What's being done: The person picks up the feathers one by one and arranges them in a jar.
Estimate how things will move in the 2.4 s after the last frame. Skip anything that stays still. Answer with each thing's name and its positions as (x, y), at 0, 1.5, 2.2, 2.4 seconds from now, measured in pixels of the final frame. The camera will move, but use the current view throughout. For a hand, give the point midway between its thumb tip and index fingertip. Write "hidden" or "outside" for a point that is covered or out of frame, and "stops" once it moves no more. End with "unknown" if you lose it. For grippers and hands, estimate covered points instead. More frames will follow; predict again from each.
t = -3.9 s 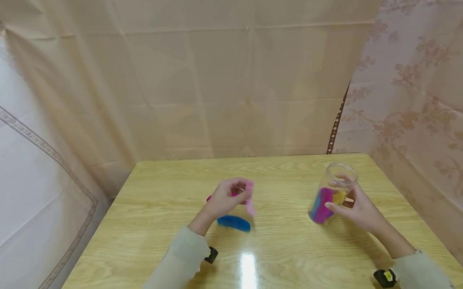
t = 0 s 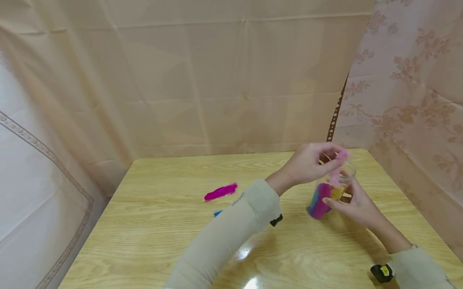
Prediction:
light pink feather: (336, 168) (316, 203) stops
left hand: (347, 159) (342, 167) stops

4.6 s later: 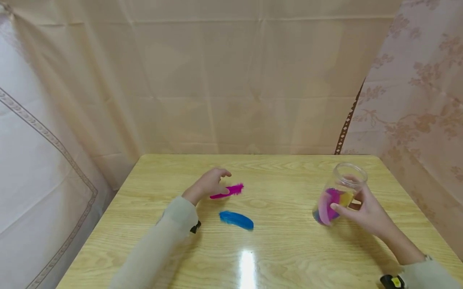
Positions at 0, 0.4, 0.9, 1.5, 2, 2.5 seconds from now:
left hand: (232, 184) (232, 189) (230, 189) (229, 191) stops

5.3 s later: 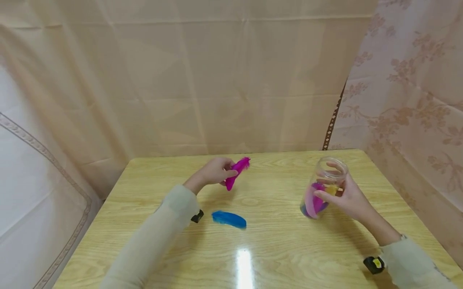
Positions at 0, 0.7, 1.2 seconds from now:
magenta feather: (237, 171) (253, 171) (264, 165)
left hand: (238, 174) (255, 173) (266, 168)

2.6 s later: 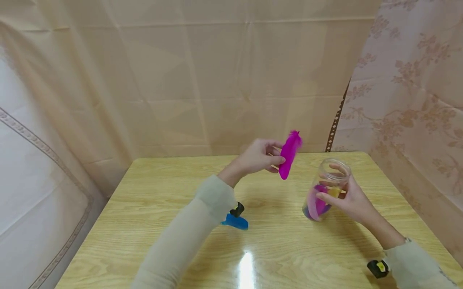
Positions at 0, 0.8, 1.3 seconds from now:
magenta feather: (289, 154) (305, 155) (316, 156)
left hand: (288, 156) (303, 157) (313, 158)

